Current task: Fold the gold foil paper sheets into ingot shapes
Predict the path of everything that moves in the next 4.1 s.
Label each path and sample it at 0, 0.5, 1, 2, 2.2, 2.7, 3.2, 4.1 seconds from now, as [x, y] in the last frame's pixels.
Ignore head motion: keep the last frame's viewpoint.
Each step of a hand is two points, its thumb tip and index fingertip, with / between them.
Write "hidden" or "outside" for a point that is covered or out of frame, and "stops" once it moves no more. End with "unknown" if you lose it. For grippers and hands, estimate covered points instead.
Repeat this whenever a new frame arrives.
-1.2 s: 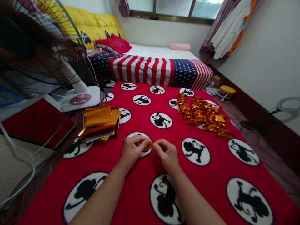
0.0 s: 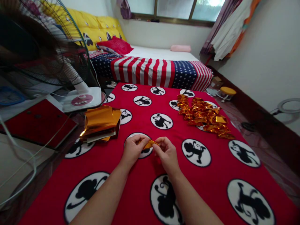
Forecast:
small folded gold foil ingot: [150, 144] [157, 139] [153, 142] [147, 137] [151, 139] [152, 139] [154, 139] [155, 139]
left hand: [148, 139]/[148, 139] [153, 144]/[154, 140] [150, 139]/[149, 145] [140, 133]/[139, 144] [144, 136]/[142, 145] [150, 139]/[151, 136] stops
right hand: [155, 143]/[158, 144] [164, 140]/[165, 142] [160, 141]/[160, 146] [156, 142]/[157, 144] [153, 143]/[153, 152] [158, 143]/[158, 143] [159, 143]/[158, 140] [160, 142]/[159, 140]

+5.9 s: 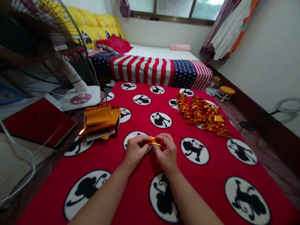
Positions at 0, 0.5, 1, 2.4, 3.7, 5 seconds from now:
small folded gold foil ingot: [153, 141] [153, 140] [155, 141] [153, 141] [153, 142] [154, 150]
left hand: [148, 144]/[152, 140] [148, 144]/[152, 136] [148, 142]/[154, 137] [147, 143]/[151, 139] [144, 141]/[143, 143] [146, 150]/[144, 156]
right hand: [155, 143]/[155, 140] [159, 144]/[156, 140] [160, 144]/[158, 139] [157, 144]/[156, 140] [162, 141]/[161, 146] [164, 148]/[165, 155]

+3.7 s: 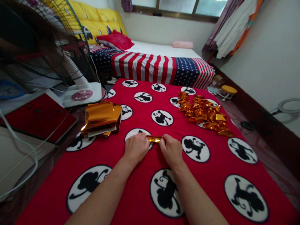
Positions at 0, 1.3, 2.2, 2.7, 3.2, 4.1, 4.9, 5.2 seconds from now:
small folded gold foil ingot: [154, 139] [155, 147] stops
left hand: [145, 138]/[144, 140] [147, 147]/[145, 153] [147, 145]/[146, 152] [147, 144]/[145, 153] [147, 145]/[145, 153] [147, 145]/[145, 152] stops
right hand: [163, 138]/[163, 143] [166, 146]/[166, 152] [164, 148]/[165, 155] [164, 149]/[166, 156] [164, 148]/[167, 155] [163, 147]/[166, 154] stops

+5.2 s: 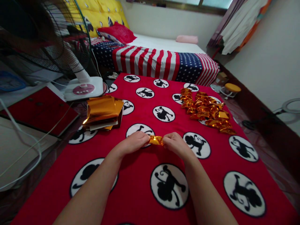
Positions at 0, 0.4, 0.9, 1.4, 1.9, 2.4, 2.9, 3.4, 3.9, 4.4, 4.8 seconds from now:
small folded gold foil ingot: [156, 141] [156, 140] [157, 140] [156, 138] [154, 130] [154, 129] [155, 129] [156, 133] stops
left hand: [149, 138]/[145, 145] [150, 137]/[144, 145] [151, 138]/[147, 147] [151, 135]/[145, 144] [146, 128]/[146, 135] [146, 127]/[146, 134] [149, 128]/[148, 133] [150, 130]/[148, 134] stops
right hand: [164, 142]/[166, 148] [163, 142]/[165, 148] [164, 140]/[166, 147] [162, 137]/[166, 145] [160, 134]/[162, 141] [160, 133]/[161, 140] [161, 133]/[163, 140] [163, 133]/[163, 139] [162, 133]/[163, 140] [162, 134]/[163, 141] [162, 134]/[164, 142]

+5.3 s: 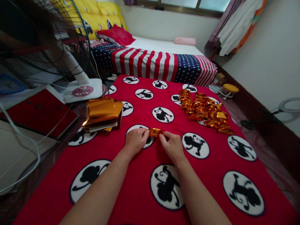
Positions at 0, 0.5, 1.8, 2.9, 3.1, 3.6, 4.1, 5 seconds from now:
small folded gold foil ingot: [155, 133] [191, 122] [199, 123] stops
gold foil sheet with white back: hidden hidden hidden hidden hidden hidden [150, 128] [155, 139]
left hand: [149, 130]/[148, 136] [146, 126]/[147, 133] [121, 120]/[122, 119] unknown
right hand: [161, 135]/[164, 143] [199, 125]/[197, 129] [160, 134]/[158, 135] [160, 135]/[158, 136] [160, 135]/[158, 136] [160, 135]/[158, 135] [166, 131]/[163, 125] [171, 130]/[169, 123]

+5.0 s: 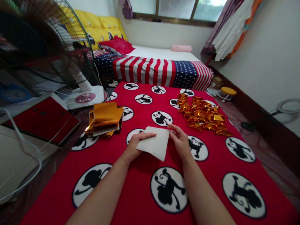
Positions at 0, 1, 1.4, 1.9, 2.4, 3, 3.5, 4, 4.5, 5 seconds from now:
left hand: [153, 143]/[156, 134] [154, 147]/[154, 147] [151, 152]/[153, 148] [152, 144]/[155, 144] [150, 140]/[148, 147] [147, 137]/[145, 140] [145, 137]/[143, 141] stops
right hand: [170, 133]/[167, 126] [161, 142]/[159, 143] [167, 137]/[163, 138] [168, 146]/[166, 139] [169, 133]/[165, 140] [163, 136]/[165, 136] [164, 139]/[162, 139] stops

